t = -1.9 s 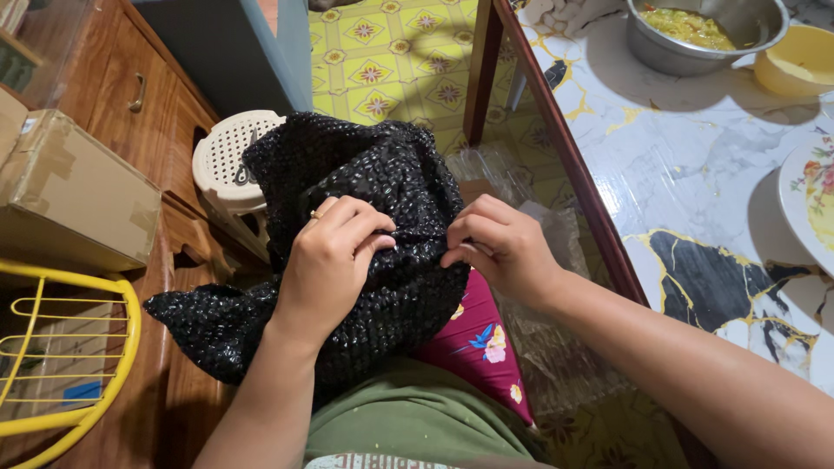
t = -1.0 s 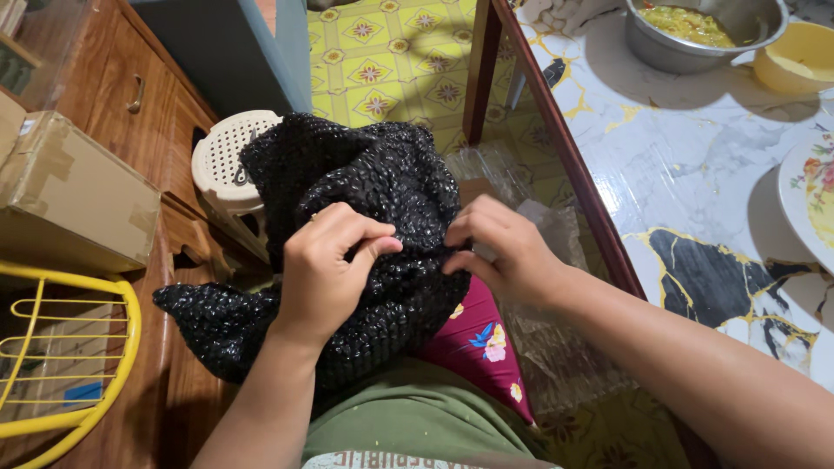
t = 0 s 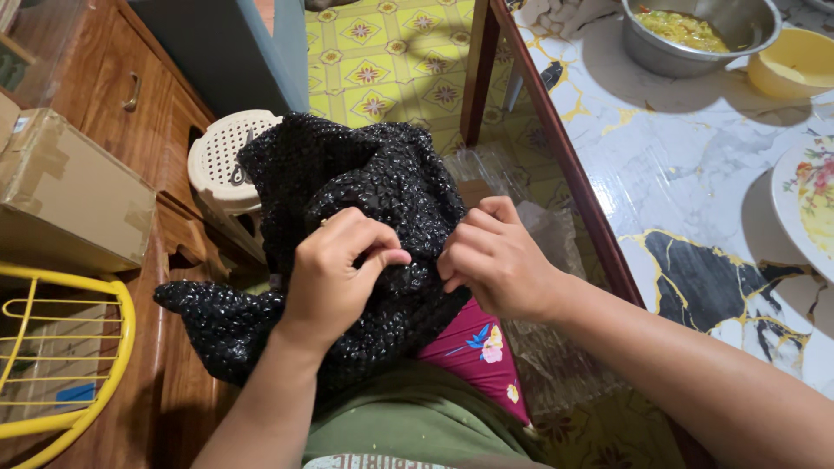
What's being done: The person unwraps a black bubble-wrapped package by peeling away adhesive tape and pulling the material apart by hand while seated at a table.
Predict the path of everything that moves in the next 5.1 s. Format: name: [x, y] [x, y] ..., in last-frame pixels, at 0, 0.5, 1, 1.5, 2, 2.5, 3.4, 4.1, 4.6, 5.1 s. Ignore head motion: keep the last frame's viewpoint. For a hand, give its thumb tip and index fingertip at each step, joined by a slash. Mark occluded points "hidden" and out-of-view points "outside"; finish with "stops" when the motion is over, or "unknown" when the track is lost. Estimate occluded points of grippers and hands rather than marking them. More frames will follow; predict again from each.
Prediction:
black bubble-wrapped package: [357, 250] [350, 250] [344, 266] [350, 270] [333, 262] [329, 268] [342, 265] [346, 265] [344, 267] [334, 270]
left hand: [407, 253]/[391, 244] [355, 211]/[350, 181] [342, 253]/[317, 250] [344, 273]/[345, 252] [365, 266]/[365, 258] [373, 279]/[366, 281] [382, 270]/[381, 246] [407, 273]/[402, 238] [321, 239]/[304, 227] [300, 226]/[285, 231]
right hand: [445, 285]/[450, 275] [433, 281]/[436, 251] [440, 280]/[419, 241] [418, 269]/[413, 253] [404, 247]/[398, 236] [420, 270]/[409, 268] [425, 202]/[428, 192] [428, 205]/[430, 196] [417, 196]/[416, 173] [409, 268]/[401, 269]

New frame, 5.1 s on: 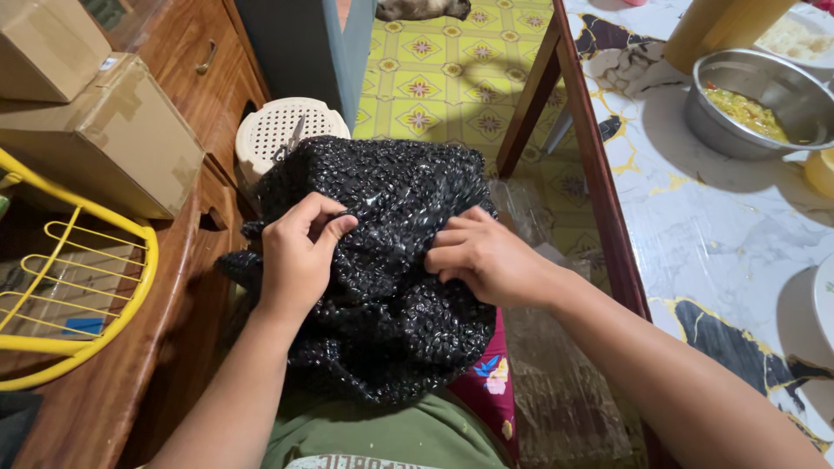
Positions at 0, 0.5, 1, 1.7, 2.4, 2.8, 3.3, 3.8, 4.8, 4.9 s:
black bubble-wrapped package: [378, 263] [369, 259] [369, 256] [382, 253] [377, 250] [377, 250] [383, 249] [381, 250] [378, 243] [378, 243]
left hand: [356, 214]/[341, 216] [438, 273]/[426, 248] [421, 270]/[437, 241] [420, 255]/[415, 221] [417, 240]/[409, 234] [445, 264]/[427, 223] [444, 280]/[437, 273] [431, 287]/[425, 266] [428, 272]/[418, 264] [430, 277]/[420, 268]
right hand: [448, 278]/[441, 278] [447, 245]/[447, 234] [455, 260]/[468, 231] [491, 236]/[498, 213] [472, 256]/[476, 255] [489, 234]/[495, 242] [461, 295]/[472, 256] [461, 279]/[472, 262] [490, 249]/[513, 226] [473, 276]/[483, 248]

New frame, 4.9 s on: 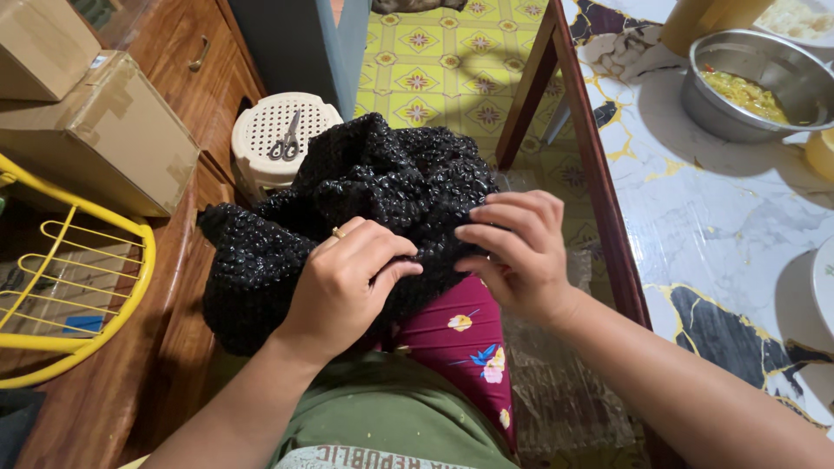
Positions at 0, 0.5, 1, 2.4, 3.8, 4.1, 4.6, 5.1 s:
left hand: [416, 265]/[405, 256] [414, 275]/[399, 263] [426, 281]/[417, 256] [427, 286]/[425, 271] [421, 277]/[412, 261] [419, 281]/[413, 262] [427, 278]/[422, 264] [423, 277]/[422, 269]
right hand: [461, 264]/[469, 235] [461, 256]/[477, 249] [460, 262]/[476, 246] [455, 278]/[455, 255] [453, 265]/[464, 249] [450, 262]/[466, 241] [463, 266]/[458, 255] [443, 285]/[444, 262]

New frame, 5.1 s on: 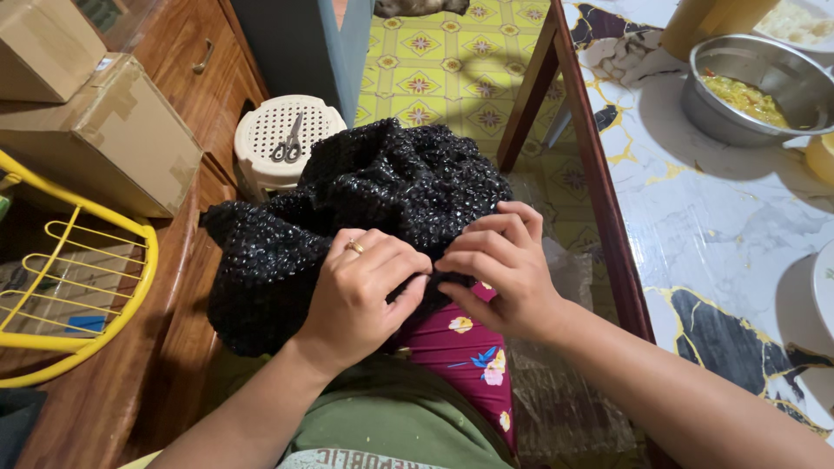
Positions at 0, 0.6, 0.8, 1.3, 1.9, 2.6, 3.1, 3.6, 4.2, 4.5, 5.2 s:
left hand: [425, 278]/[424, 270] [426, 283]/[427, 267] [422, 279]/[419, 270] [422, 284]/[418, 256] [416, 268]/[409, 262] [412, 279]/[408, 260] [419, 275]/[417, 263] [407, 272]/[402, 261] [401, 271]/[394, 254] [399, 266]/[393, 258] [385, 270]/[382, 255]
right hand: [444, 286]/[445, 263] [453, 274]/[456, 264] [464, 277]/[463, 252] [467, 265]/[468, 258] [459, 274]/[462, 255] [460, 266]/[463, 256] [459, 266]/[460, 255] [458, 265]/[461, 255] [461, 260]/[463, 247] stops

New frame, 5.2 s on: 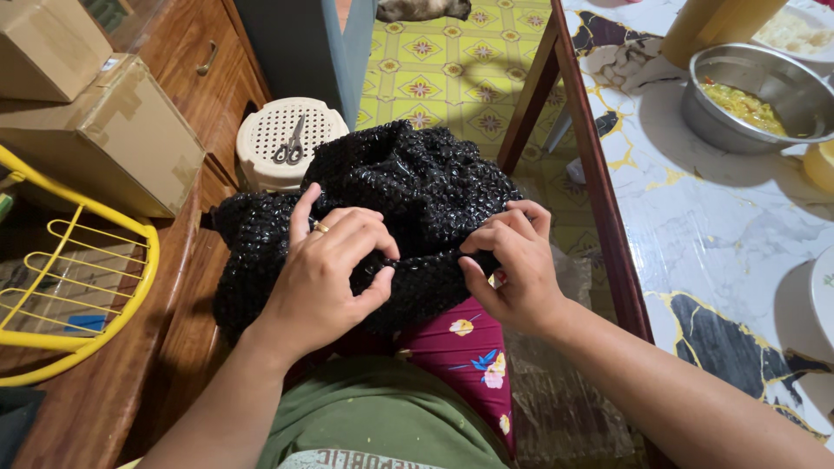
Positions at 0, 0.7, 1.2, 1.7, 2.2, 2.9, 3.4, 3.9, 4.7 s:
left hand: [388, 273]/[386, 258] [382, 276]/[378, 253] [382, 261]/[376, 260] [382, 266]/[377, 260] [386, 278]/[378, 235] [379, 274]/[372, 248] [367, 271]/[362, 262] [363, 273]/[362, 256] [386, 270]/[383, 259]

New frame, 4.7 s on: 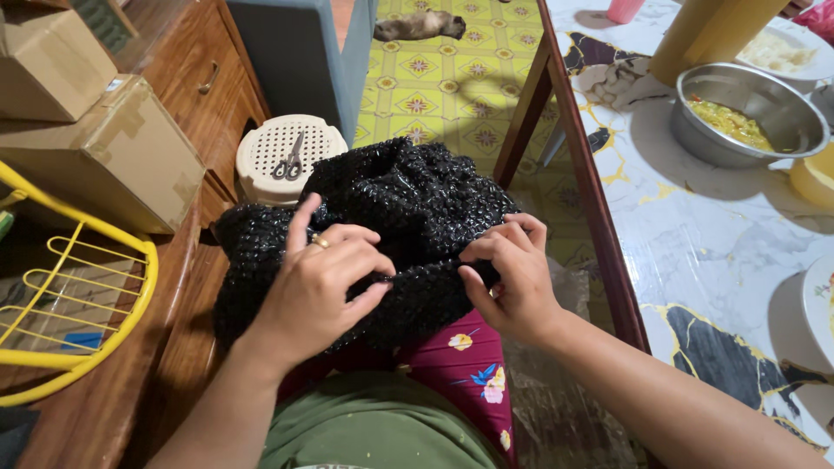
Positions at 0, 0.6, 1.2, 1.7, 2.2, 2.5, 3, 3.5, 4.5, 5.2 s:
left hand: [385, 286]/[382, 275] [374, 289]/[368, 282] [407, 308]/[400, 281] [414, 302]/[412, 294] [438, 313]/[428, 300] [439, 316]/[441, 288] [409, 285]/[404, 285] [435, 308]/[437, 289] [432, 306]/[418, 301] [417, 297]/[408, 284]
right hand: [465, 270]/[469, 254] [464, 269]/[467, 257] [463, 272]/[464, 258] [435, 313]/[444, 285] [455, 303]/[455, 299] [458, 290]/[464, 287] [436, 325]/[450, 286] [448, 298]/[457, 281] [452, 306]/[447, 296] [444, 322]/[449, 284]

